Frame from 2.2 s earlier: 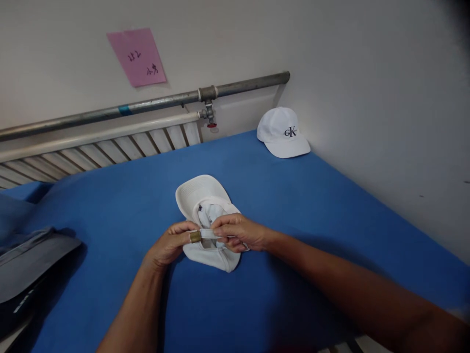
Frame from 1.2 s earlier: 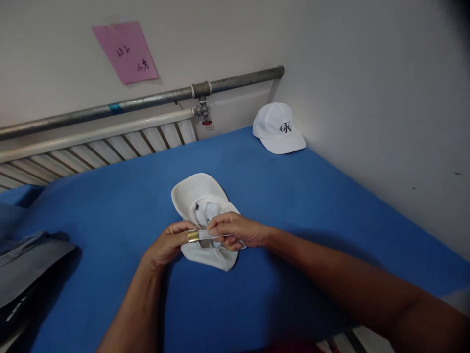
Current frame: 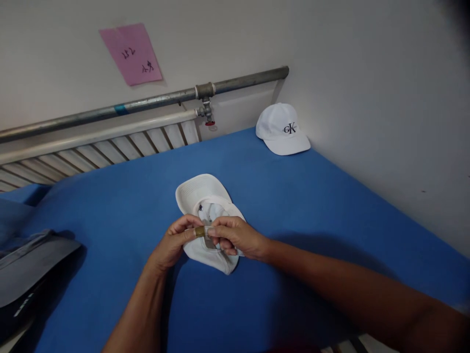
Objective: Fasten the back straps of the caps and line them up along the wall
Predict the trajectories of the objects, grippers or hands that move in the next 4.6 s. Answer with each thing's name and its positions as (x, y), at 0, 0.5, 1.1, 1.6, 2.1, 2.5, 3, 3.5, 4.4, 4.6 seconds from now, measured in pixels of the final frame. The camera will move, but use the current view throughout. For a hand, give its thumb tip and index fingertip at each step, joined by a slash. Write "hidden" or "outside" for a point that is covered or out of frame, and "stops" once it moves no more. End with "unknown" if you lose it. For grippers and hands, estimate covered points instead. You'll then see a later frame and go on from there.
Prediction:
left hand: (200, 230)/(200, 226) (198, 237)/(199, 226) (199, 230)/(199, 229) (200, 229)/(200, 229) (202, 230)/(202, 228) (199, 249)/(200, 225) (202, 234)/(203, 228) (200, 235)/(200, 234) (204, 241)/(202, 241) (199, 239)/(200, 239)
right hand: (207, 231)/(213, 235) (210, 230)/(215, 234) (208, 233)/(210, 236) (208, 235)/(212, 237) (207, 234)/(212, 236) (208, 231)/(214, 236) (208, 237)/(214, 239) (214, 240)/(216, 239) (213, 246)/(212, 244) (219, 250)/(216, 248)

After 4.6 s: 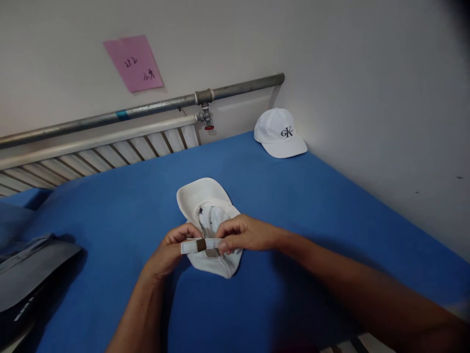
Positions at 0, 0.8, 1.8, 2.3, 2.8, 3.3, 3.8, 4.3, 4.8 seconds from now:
white cap with polo logo: (211, 225) (210, 224) (206, 231) (206, 230) (209, 229) (207, 228) (207, 230) (200, 238) (197, 240)
left hand: (199, 240)/(199, 241) (204, 244)/(202, 247) (193, 230)/(201, 233) (195, 237)/(202, 235) (208, 247)/(207, 248) (211, 247)/(208, 240) (192, 243)/(200, 236) (193, 264)/(195, 265) (198, 263)/(198, 259)
right hand: (219, 250)/(216, 248) (210, 251)/(214, 254) (210, 244)/(216, 247) (216, 244)/(218, 245) (215, 251)/(217, 251) (209, 256)/(216, 254) (216, 246)/(224, 244) (215, 256)/(222, 254) (205, 251)/(203, 248)

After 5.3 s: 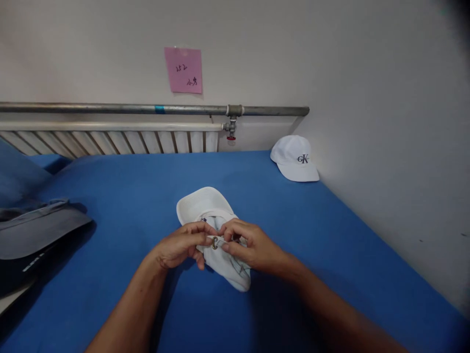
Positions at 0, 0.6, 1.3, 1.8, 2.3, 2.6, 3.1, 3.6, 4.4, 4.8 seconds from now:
left hand: (214, 243)/(217, 237) (217, 238)/(212, 230) (213, 254)/(213, 255) (214, 234)/(212, 229) (220, 240)/(214, 234) (221, 241)/(214, 234) (218, 242)/(213, 235) (221, 242)/(216, 236) (217, 234)/(211, 230) (217, 231)/(213, 230)
right hand: (224, 245)/(228, 247) (226, 241)/(227, 243) (225, 260)/(220, 265) (226, 246)/(224, 248) (226, 237)/(228, 243) (227, 239)/(225, 246) (228, 238)/(223, 244) (227, 238)/(223, 244) (227, 239)/(219, 233) (228, 236)/(220, 232)

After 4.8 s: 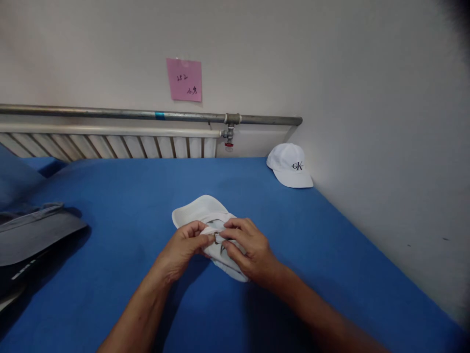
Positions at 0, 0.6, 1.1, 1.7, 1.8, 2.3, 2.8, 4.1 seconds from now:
white cap with polo logo: (211, 231) (212, 231) (215, 234) (216, 236) (216, 235) (218, 239) (219, 240) (209, 270)
left hand: (216, 236)/(212, 234) (220, 240)/(217, 239) (216, 238)/(209, 238) (220, 242)/(217, 243) (220, 240)/(220, 235) (218, 251)/(220, 253) (223, 256)/(223, 257) (165, 299)/(172, 280)
right hand: (227, 241)/(219, 237) (228, 239)/(227, 247) (231, 238)/(227, 229) (227, 242)/(227, 247) (230, 240)/(231, 247) (229, 249)/(237, 255) (232, 254)/(235, 258) (244, 234)/(224, 224)

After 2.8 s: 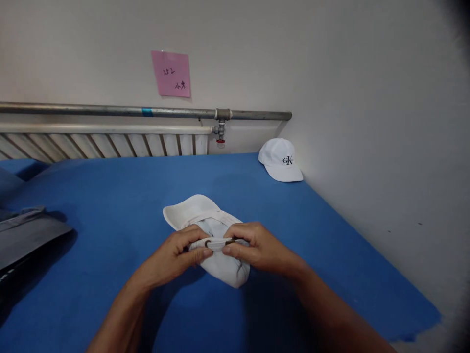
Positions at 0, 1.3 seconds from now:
white cap with polo logo: (209, 236) (196, 268)
left hand: (214, 252)/(213, 253) (147, 301)/(156, 280)
right hand: (223, 249)/(226, 253) (235, 229)/(215, 220)

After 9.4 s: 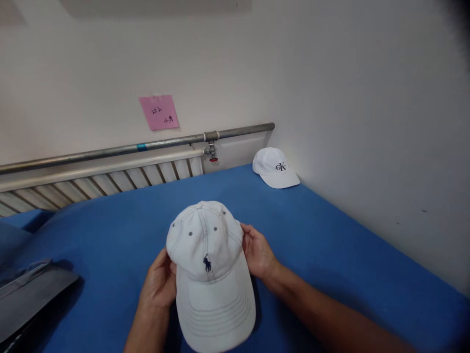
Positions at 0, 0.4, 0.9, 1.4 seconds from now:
white cap with polo logo: (210, 272) (215, 270) (210, 269) (178, 248)
left hand: (175, 246)/(178, 237) (174, 247)/(174, 236) (174, 245)/(174, 231) (147, 246)/(143, 228)
right hand: (237, 224)/(229, 223) (238, 223)/(233, 220) (236, 224)/(233, 226) (219, 259)/(214, 255)

